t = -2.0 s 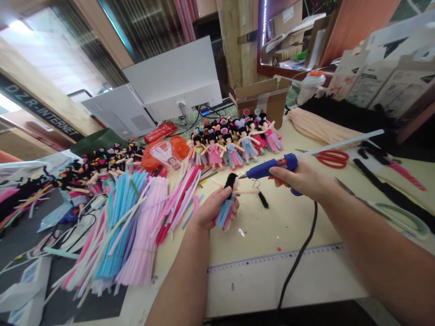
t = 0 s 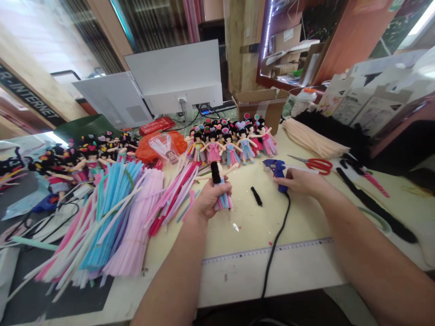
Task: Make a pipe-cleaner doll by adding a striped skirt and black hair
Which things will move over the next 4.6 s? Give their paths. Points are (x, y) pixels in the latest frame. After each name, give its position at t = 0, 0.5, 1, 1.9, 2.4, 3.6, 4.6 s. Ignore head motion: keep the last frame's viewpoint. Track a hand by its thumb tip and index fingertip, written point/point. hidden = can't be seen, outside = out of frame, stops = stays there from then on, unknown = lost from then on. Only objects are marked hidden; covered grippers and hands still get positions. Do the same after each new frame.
short black pipe-cleaner piece: (256, 196) (259, 200) (242, 191) (237, 193) (239, 198) (242, 201) (238, 198)
left hand: (234, 187)/(226, 179) (234, 187)/(225, 183) (235, 184)/(227, 182) (234, 183)/(225, 182) (235, 186)/(228, 185) (238, 189)/(233, 191) (234, 186)/(226, 183)
right hand: (274, 180)/(289, 185) (262, 198)/(258, 202) (238, 188)/(242, 188) (238, 201)/(240, 200) (237, 197)/(240, 198) (233, 193)/(243, 203) (238, 201)/(242, 204)

